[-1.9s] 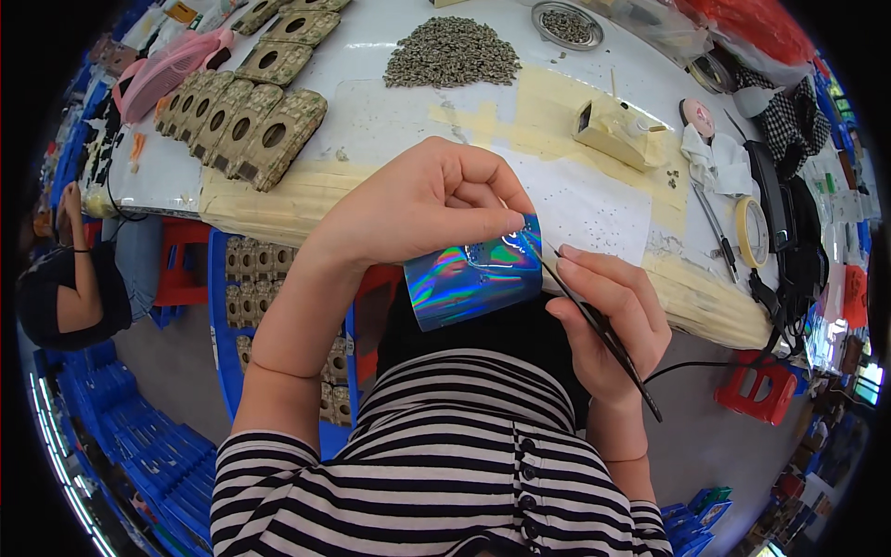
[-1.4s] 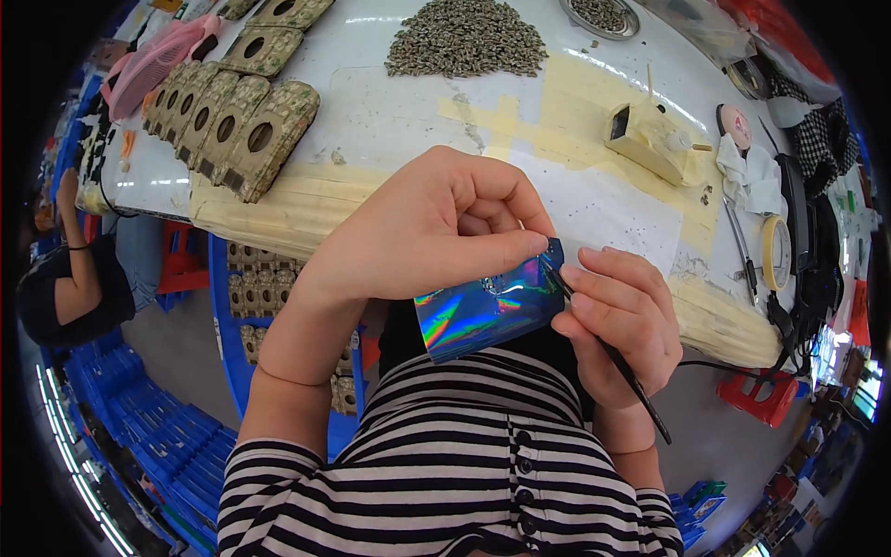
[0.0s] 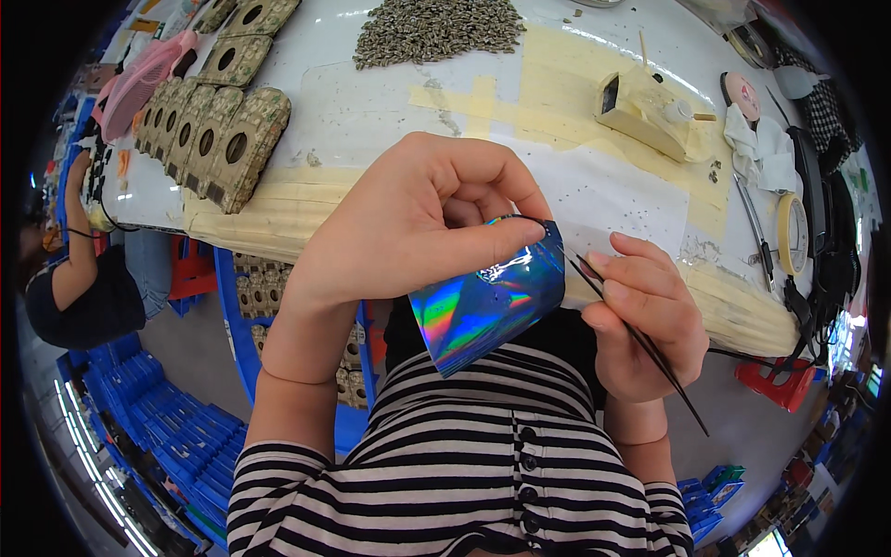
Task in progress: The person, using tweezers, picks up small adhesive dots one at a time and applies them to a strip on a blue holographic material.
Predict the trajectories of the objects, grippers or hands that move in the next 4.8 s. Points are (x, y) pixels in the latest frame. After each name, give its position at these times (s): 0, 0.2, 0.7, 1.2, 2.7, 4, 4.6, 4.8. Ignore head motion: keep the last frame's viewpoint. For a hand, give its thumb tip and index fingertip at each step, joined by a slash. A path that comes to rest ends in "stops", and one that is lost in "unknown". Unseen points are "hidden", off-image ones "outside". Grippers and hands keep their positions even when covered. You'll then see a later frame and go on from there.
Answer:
blue holographic sticker sheet: (490, 298) (485, 301) (518, 282) (520, 283) (521, 285) (498, 288) (492, 288) (483, 287)
black tweezers: (639, 338) (652, 336) (633, 336) (627, 334) (614, 308) (657, 327) (653, 312) (665, 331)
left hand: (526, 236)/(532, 223) (516, 255)/(524, 237) (474, 304)/(498, 298) (480, 302)/(496, 297) (479, 301)/(497, 302) (496, 238)/(506, 227) (497, 243)/(486, 227) (503, 230)/(491, 210)
right hand: (558, 311)/(604, 293) (574, 319)/(624, 293) (564, 336)/(584, 304) (551, 330)/(572, 302) (547, 282)/(574, 259) (592, 316)/(621, 279) (588, 285)/(607, 265) (583, 315)/(614, 283)

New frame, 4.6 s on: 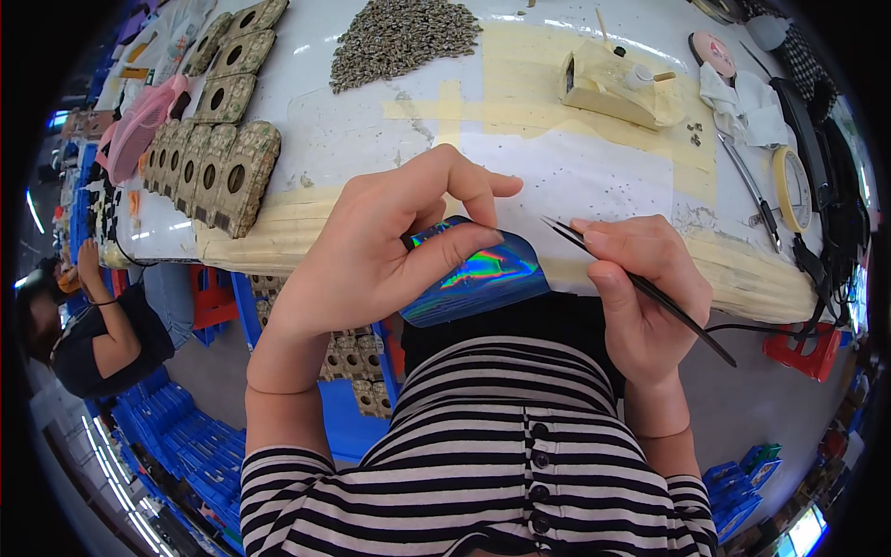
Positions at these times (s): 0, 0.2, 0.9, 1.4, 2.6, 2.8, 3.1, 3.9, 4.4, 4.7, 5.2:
blue holographic sticker sheet: (480, 280) (471, 280) (455, 271) (456, 276) (510, 272) (509, 273) (510, 276) (459, 285) (449, 277) (450, 279) (507, 283)
black tweezers: (645, 285) (656, 302) (598, 303) (614, 294) (622, 322) (619, 323) (627, 295) (621, 316) (589, 306) (587, 306) (628, 301)
left hand: (481, 237)/(468, 222) (483, 223)/(470, 206) (493, 211)/(493, 207) (494, 223)/(493, 211) (472, 289)/(491, 295) (473, 289)/(491, 294) (474, 293)/(489, 297) (475, 237)/(480, 221) (480, 222)/(487, 209) (481, 221)/(490, 210) (467, 270)/(487, 257)
right hand: (575, 266)/(591, 244) (570, 295)/(595, 259) (519, 293)/(538, 257) (540, 289)/(562, 253) (539, 331)/(562, 294) (537, 330)/(560, 293) (550, 293)/(568, 265) (546, 311)/(570, 273) (514, 299)/(532, 262) (509, 298)/(529, 258) (553, 306)/(574, 271)

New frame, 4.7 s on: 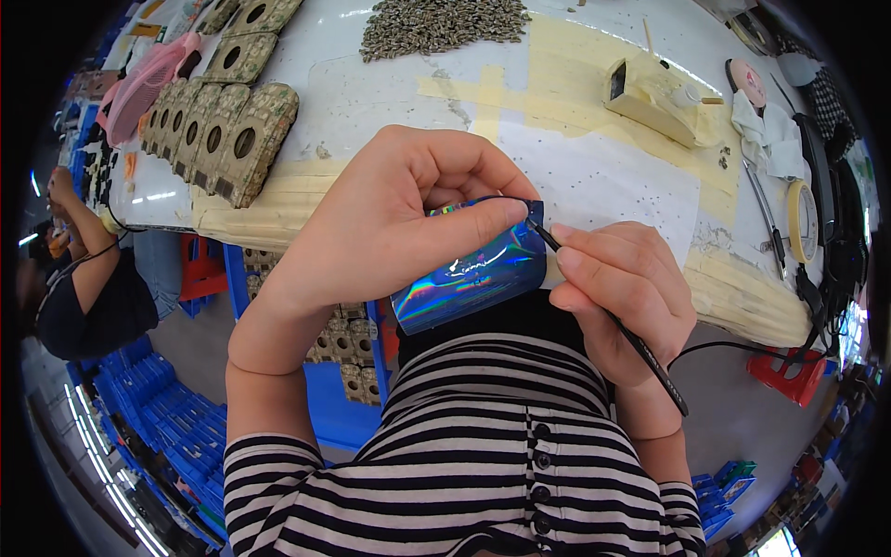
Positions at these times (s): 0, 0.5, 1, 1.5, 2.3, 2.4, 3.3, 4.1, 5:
blue holographic sticker sheet: (473, 273) (533, 283) (519, 258) (518, 261) (528, 293) (487, 299) (467, 281) (500, 299) (522, 270)
black tweezers: (614, 315) (656, 314) (641, 327) (640, 327) (640, 300) (653, 306) (610, 319) (658, 286) (650, 296)
left hand: (513, 216)/(521, 205) (492, 265)/(517, 255) (480, 300)/(513, 276) (482, 292)/(504, 278) (482, 292)/(505, 285) (484, 269)/(501, 253) (495, 220)/(505, 209) (478, 273)/(509, 264) (481, 298)/(504, 282)
right hand: (533, 298)/(561, 260) (581, 312)/(606, 278) (557, 329)/(586, 287) (556, 325)/(582, 286) (573, 279)/(600, 252) (578, 296)/(609, 263) (532, 305)/(559, 261) (590, 275)/(597, 259) (570, 293)/(583, 267)

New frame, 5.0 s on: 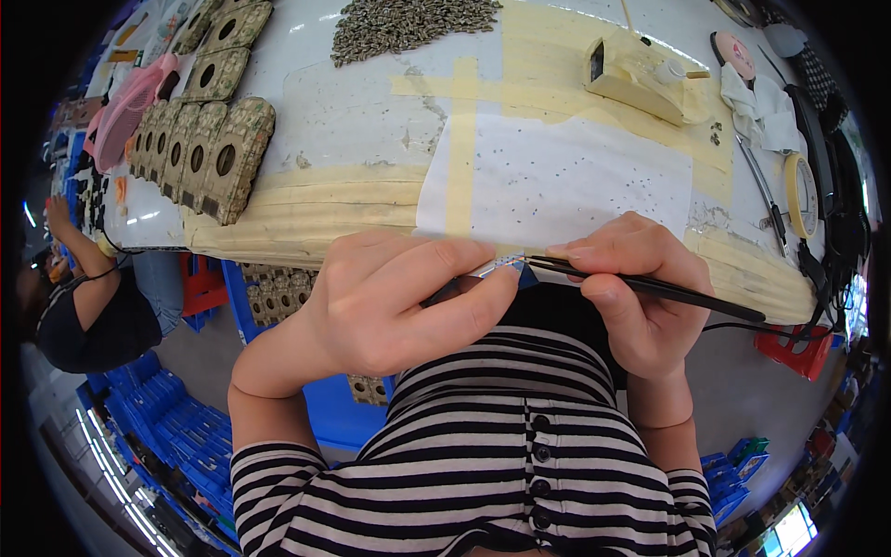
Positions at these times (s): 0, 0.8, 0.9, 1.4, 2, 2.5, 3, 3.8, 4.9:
blue holographic sticker sheet: (511, 265) (503, 273) (503, 273) (518, 277) (490, 286) (465, 294) (468, 278) (467, 280) (510, 271)
black tweezers: (645, 284) (614, 286) (612, 292) (627, 286) (650, 281) (633, 334) (603, 324) (620, 314) (615, 349)
left hand: (471, 296)/(493, 278) (470, 305)/(492, 287) (470, 304)/(492, 286) (470, 294)/(492, 288) (477, 290)/(490, 287) (488, 236)/(485, 222) (487, 216)/(488, 209) (489, 218)/(492, 206) (455, 296)/(491, 300)
right hand: (561, 286)/(573, 258) (540, 264)/(557, 239) (541, 266)/(558, 241) (546, 265)/(571, 235) (568, 270)/(602, 233) (553, 338)/(576, 289) (517, 311)/(542, 273) (538, 306)/(563, 270) (527, 355)/(548, 306)

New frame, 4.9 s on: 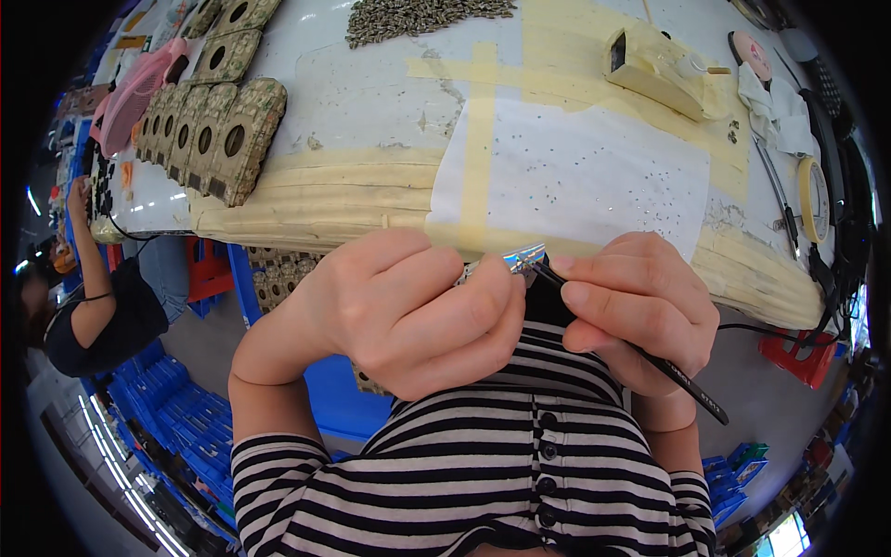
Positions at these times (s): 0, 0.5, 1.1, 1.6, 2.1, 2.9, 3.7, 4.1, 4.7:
blue holographic sticker sheet: (525, 260) (517, 268) (518, 280) (520, 281) (520, 283) (526, 269) (464, 272) (463, 271) (515, 253)
black tweezers: (632, 344) (663, 291) (664, 273) (666, 270) (668, 274) (648, 292) (613, 319) (611, 318) (645, 324)
left hand: (468, 285)/(505, 290) (470, 283)/(504, 295) (477, 295)/(507, 308) (475, 298)/(507, 308) (478, 298)/(507, 310) (472, 269)/(492, 265) (483, 210)/(488, 193) (483, 217)/(492, 196) (479, 291)/(511, 261)
right hand: (542, 347)/(565, 297) (590, 297)/(597, 265) (596, 270)/(594, 259) (602, 268)/(595, 259) (607, 275)/(599, 264) (575, 267)/(602, 237) (519, 309)/(548, 263) (517, 303)/(546, 260) (557, 333)/(581, 282)

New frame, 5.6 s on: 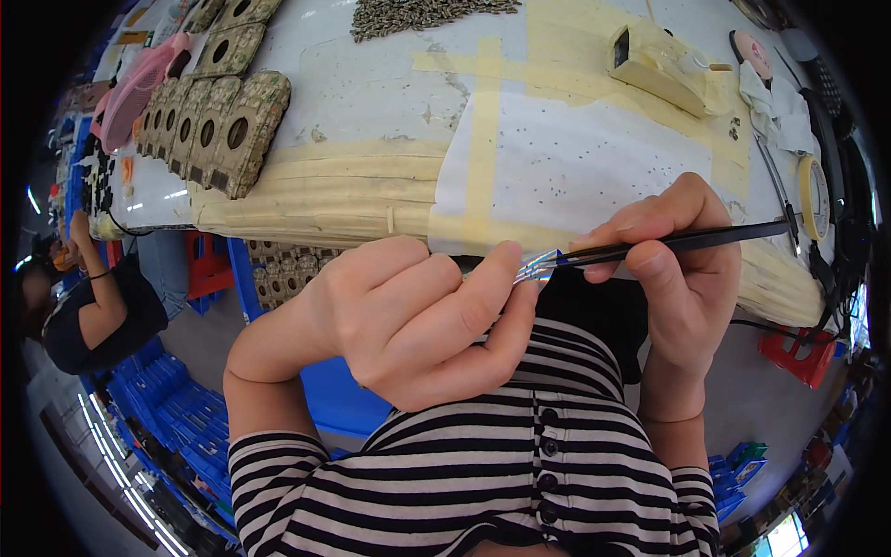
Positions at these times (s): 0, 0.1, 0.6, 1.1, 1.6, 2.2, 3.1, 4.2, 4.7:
blue holographic sticker sheet: (536, 267) (535, 267) (538, 268) (540, 268) (540, 267) (525, 272) (475, 257) (472, 257) (525, 255)
black tweezers: (671, 242) (669, 242) (672, 243) (673, 243) (674, 242) (669, 266) (625, 304) (684, 246) (681, 226)
left hand: (482, 276)/(515, 296) (483, 276)/(516, 298) (488, 273)/(519, 297) (488, 275)/(520, 296) (487, 274)/(521, 295) (480, 292)/(512, 290) (496, 198)/(503, 188) (498, 208)/(504, 188) (486, 243)/(511, 239)

